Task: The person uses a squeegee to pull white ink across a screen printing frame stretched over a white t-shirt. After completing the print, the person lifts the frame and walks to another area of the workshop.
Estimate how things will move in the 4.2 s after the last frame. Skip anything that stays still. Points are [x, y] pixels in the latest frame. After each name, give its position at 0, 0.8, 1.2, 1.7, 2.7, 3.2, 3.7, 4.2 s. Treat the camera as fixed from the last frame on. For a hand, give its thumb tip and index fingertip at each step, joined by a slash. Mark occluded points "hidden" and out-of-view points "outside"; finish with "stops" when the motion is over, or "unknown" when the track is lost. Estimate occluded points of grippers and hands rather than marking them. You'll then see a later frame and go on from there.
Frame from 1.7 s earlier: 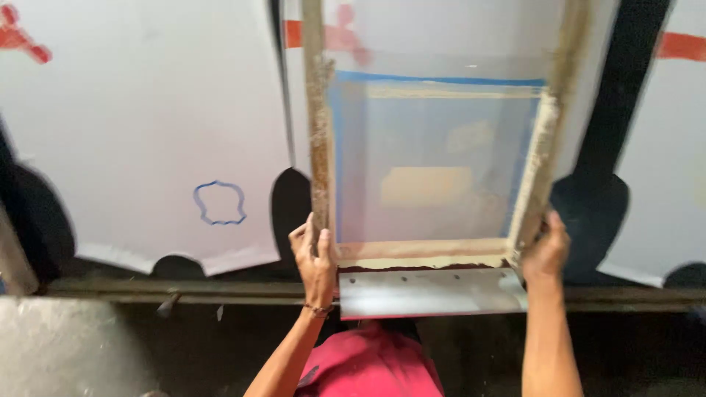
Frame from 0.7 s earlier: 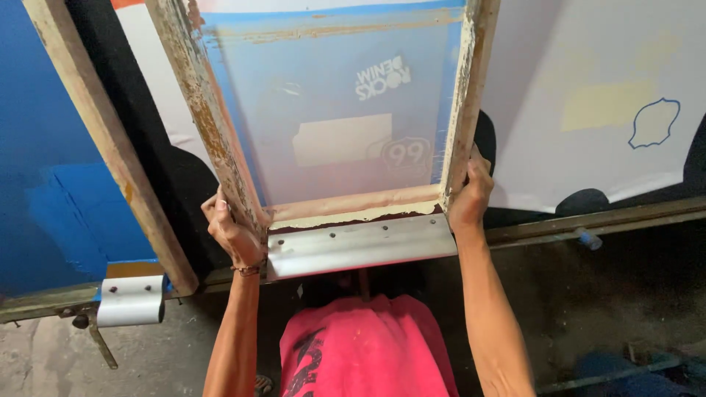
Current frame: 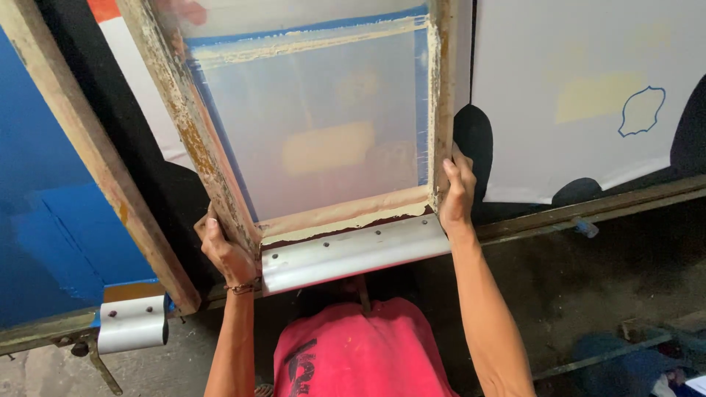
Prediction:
long aluminum squeegee: [355, 254] [356, 248] [354, 253] [345, 243] [346, 237] [350, 243] [347, 239] [329, 144]
left hand: [211, 218]/[212, 196] [209, 202]/[204, 185] [233, 235]/[213, 216] [277, 264]/[277, 257] [273, 258]/[276, 254] [273, 261]/[281, 256] [274, 256]/[283, 253] [226, 160]/[232, 160]
right hand: [446, 158]/[451, 135] [444, 139]/[452, 116] [430, 192]/[448, 166] [403, 240]/[408, 225] [417, 211]/[414, 214] [413, 225]/[410, 227] [411, 218]/[407, 219] [418, 109]/[425, 129]

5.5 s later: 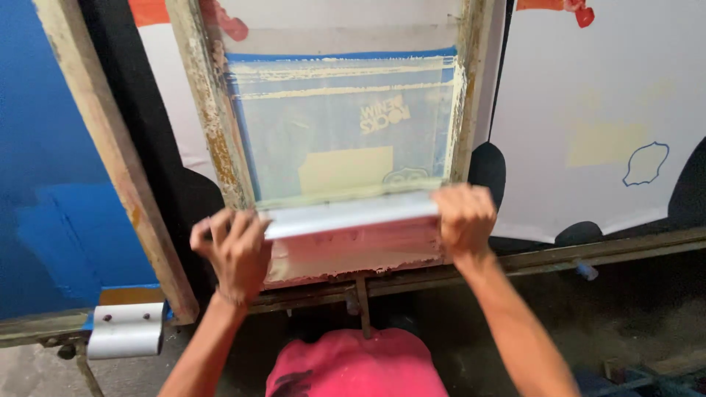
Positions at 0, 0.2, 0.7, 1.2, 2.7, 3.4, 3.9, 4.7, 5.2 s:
long aluminum squeegee: [353, 214] [347, 121] [350, 184] [355, 259] [358, 227] [359, 269] [358, 292] [356, 255] [389, 223]
left hand: [263, 216]/[268, 226] [243, 119]/[245, 132] [261, 195]/[268, 194] [277, 266]/[287, 267] [268, 237]/[280, 237] [279, 279]/[285, 280] [281, 305]/[290, 304] [280, 277]/[273, 272] [339, 285]/[329, 287]
right hand: [428, 193]/[436, 208] [441, 93]/[444, 113] [424, 165]/[428, 172] [421, 242]/[422, 241] [425, 209]/[428, 212] [434, 250]/[429, 257] [429, 276]/[421, 280] [429, 239]/[451, 239] [438, 171]/[455, 154]

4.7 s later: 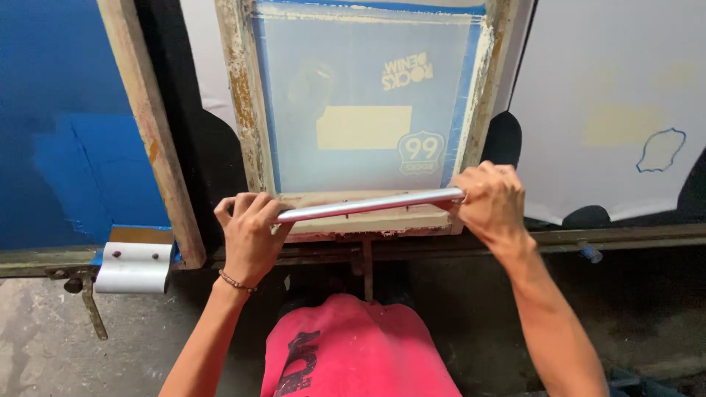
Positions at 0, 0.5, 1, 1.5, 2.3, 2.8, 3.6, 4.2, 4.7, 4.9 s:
long aluminum squeegee: [370, 205] [405, 174] [457, 168] [461, 171] [445, 164] [414, 169] [386, 175] [346, 187] [370, 202] [371, 209]
left hand: [293, 220]/[287, 214] [351, 232]/[341, 234] [439, 246]/[432, 238] [457, 246]/[447, 237] [416, 237]/[408, 230] [380, 235]/[371, 232] [339, 236]/[332, 229] [292, 249]/[284, 238] [294, 220]/[290, 204] [295, 222]/[294, 206]
right hand: [442, 197]/[464, 198] [459, 126]/[478, 109] [498, 72]/[503, 78] [476, 105]/[480, 83] [470, 95]/[496, 75] [447, 112]/[474, 85] [423, 132]/[459, 101] [397, 131]/[413, 126] [427, 195]/[450, 191] [420, 209]/[445, 204]

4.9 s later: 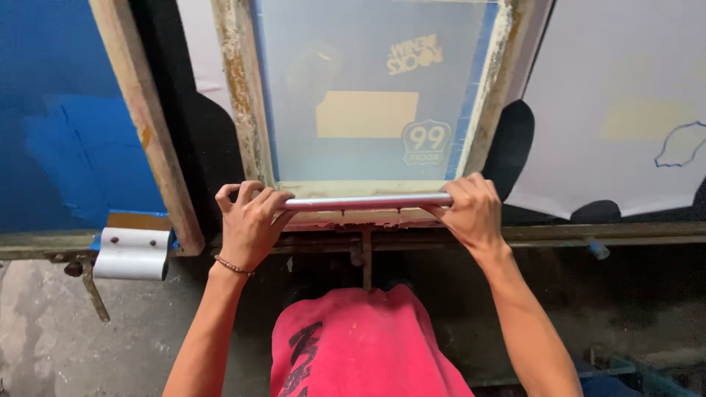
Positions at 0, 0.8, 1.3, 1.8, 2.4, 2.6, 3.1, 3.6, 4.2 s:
right hand: [420, 204]/[446, 199] [423, 246]/[425, 235] [413, 246]/[405, 231] [400, 259]/[409, 228] [419, 266]/[406, 258] [425, 262]/[416, 263] [424, 258]/[402, 237] [489, 128]/[460, 116] [435, 219]/[447, 185]

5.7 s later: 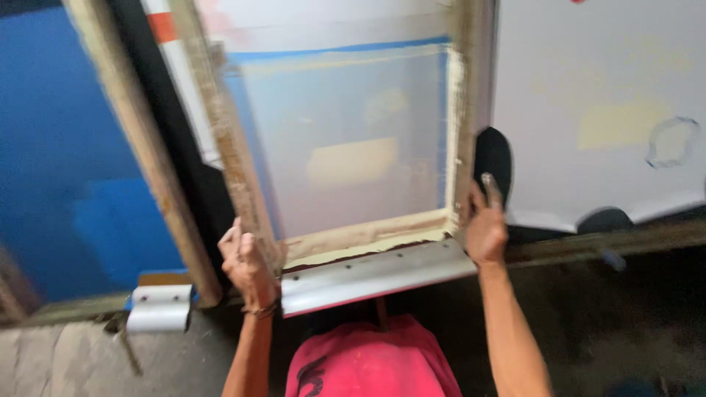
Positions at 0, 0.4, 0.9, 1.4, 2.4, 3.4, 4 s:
wooden screen printing frame with cream ink: [347, 110] [356, 116] [355, 114] [364, 107] [356, 107] [347, 123] [350, 112]
long aluminum squeegee: [377, 276] [377, 273] [390, 265] [394, 260] [384, 274] [375, 271] [372, 274]
left hand: [250, 236]/[237, 218] [243, 232]/[243, 225] [244, 224]/[244, 210] [246, 219]/[245, 203] [246, 227]/[241, 206] [249, 223]/[247, 202] [251, 235]/[248, 220]
right hand: [495, 214]/[491, 178] [514, 221]/[507, 179] [508, 211]/[494, 182] [512, 205]/[497, 174] [506, 205]/[496, 176] [483, 199]/[471, 172] [481, 226]/[486, 197]

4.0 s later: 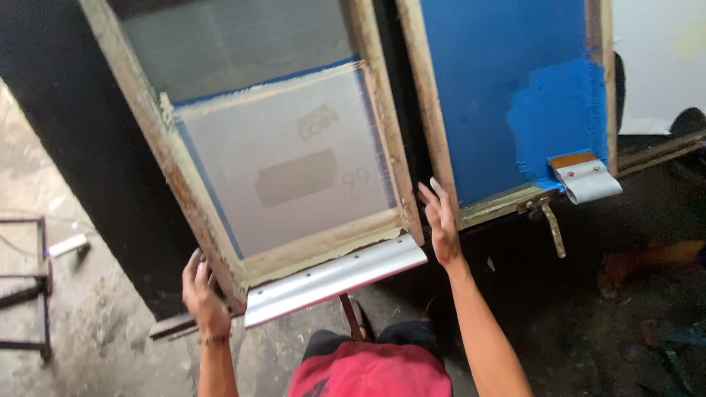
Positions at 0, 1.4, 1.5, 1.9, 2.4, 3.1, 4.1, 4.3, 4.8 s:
wooden screen printing frame with cream ink: [278, 121] [279, 136] stops
long aluminum squeegee: [334, 280] [327, 260] [328, 263] [327, 273] [326, 274] [326, 274] [332, 271] stops
left hand: [201, 266]/[199, 253] [262, 290]/[259, 281] [263, 294]/[262, 284] [274, 308]/[266, 296] [229, 305]/[224, 281] [186, 286]/[196, 265] [211, 285]/[228, 265] [212, 288]/[227, 269] [218, 284]/[228, 270]
right hand: [430, 206]/[431, 180] [376, 244]/[377, 214] [379, 246]/[380, 222] [377, 280]/[383, 235] [432, 134]/[376, 148] [425, 164]/[414, 149] [409, 191]/[391, 177] [416, 185]/[389, 182] [415, 192]/[405, 186]

